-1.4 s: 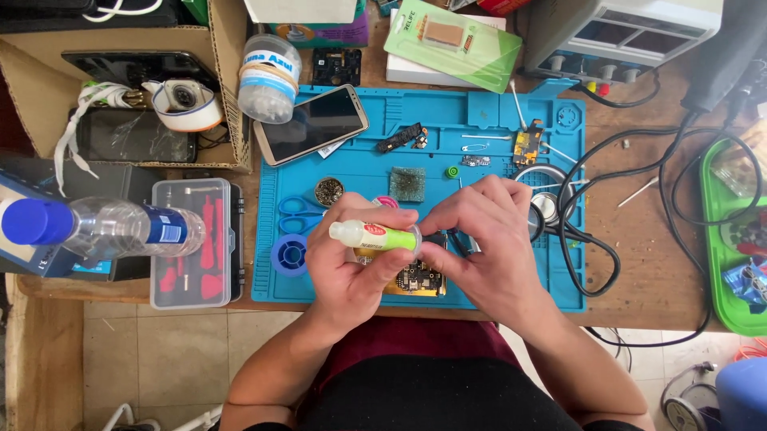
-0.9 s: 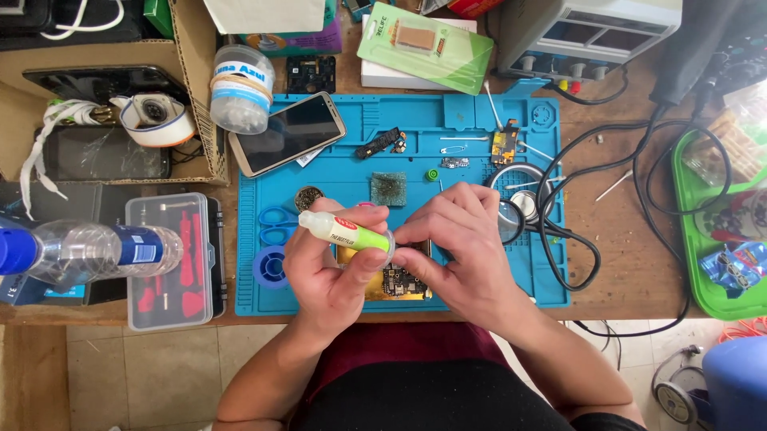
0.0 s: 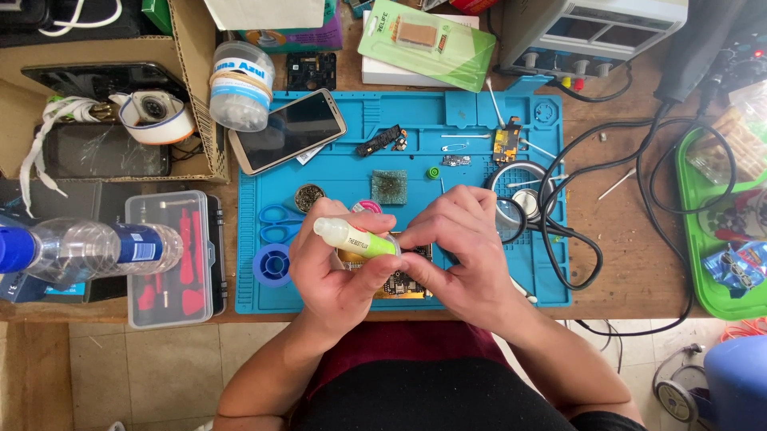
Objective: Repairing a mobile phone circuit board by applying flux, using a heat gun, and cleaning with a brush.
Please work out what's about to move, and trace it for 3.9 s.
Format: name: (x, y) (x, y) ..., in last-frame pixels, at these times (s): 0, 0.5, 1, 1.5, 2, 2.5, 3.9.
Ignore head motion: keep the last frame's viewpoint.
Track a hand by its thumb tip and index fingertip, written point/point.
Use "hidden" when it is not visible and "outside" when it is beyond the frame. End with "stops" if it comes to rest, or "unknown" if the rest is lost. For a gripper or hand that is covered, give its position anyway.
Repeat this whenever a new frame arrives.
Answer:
flux syringe with green label: (357, 239) (360, 233) (364, 235) (366, 236) (368, 238) (366, 238) (313, 216)
left hand: (393, 263)/(384, 222) (391, 263)/(389, 219) (391, 263)/(395, 221) (401, 256)/(396, 217) (402, 254)/(399, 219) (402, 256)/(397, 220) (332, 244)/(350, 220)
right hand: (396, 266)/(395, 248) (394, 265)/(395, 247) (395, 266)/(394, 246) (390, 259)/(394, 247) (393, 257)/(396, 246) (390, 259)/(396, 246) (442, 255)/(453, 243)

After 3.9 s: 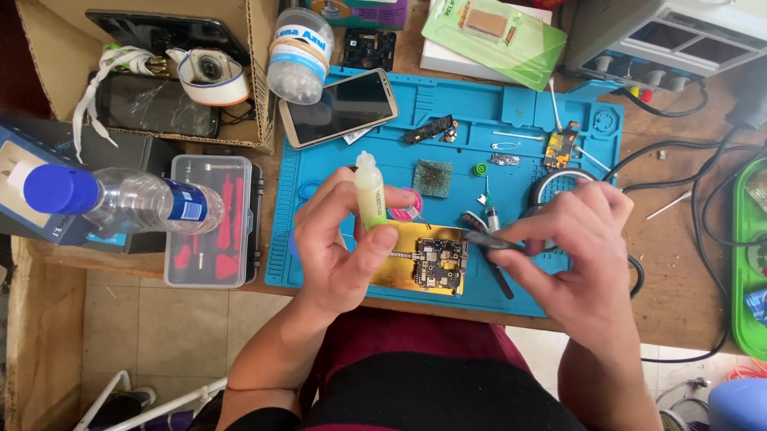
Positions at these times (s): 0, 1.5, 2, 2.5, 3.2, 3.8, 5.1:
flux syringe with green label: (372, 196) (364, 179) (402, 208) (405, 210) (407, 204) (414, 211) (371, 197)
dark metal tweezers: (494, 242) (482, 220) hidden hidden hidden hidden (505, 233)
left hand: (391, 227)/(405, 205) (376, 199)/(413, 166) (433, 232)/(447, 210) (436, 232)/(448, 210) (436, 230)/(449, 210) (442, 235)/(454, 217) (387, 231)/(371, 231)
right hand: (491, 253)/(502, 242) (483, 235)/(494, 233) (449, 228)/(462, 239) (444, 236)/(438, 235) (443, 238)/(443, 233) (443, 242)/(444, 237) (489, 249)/(497, 227)

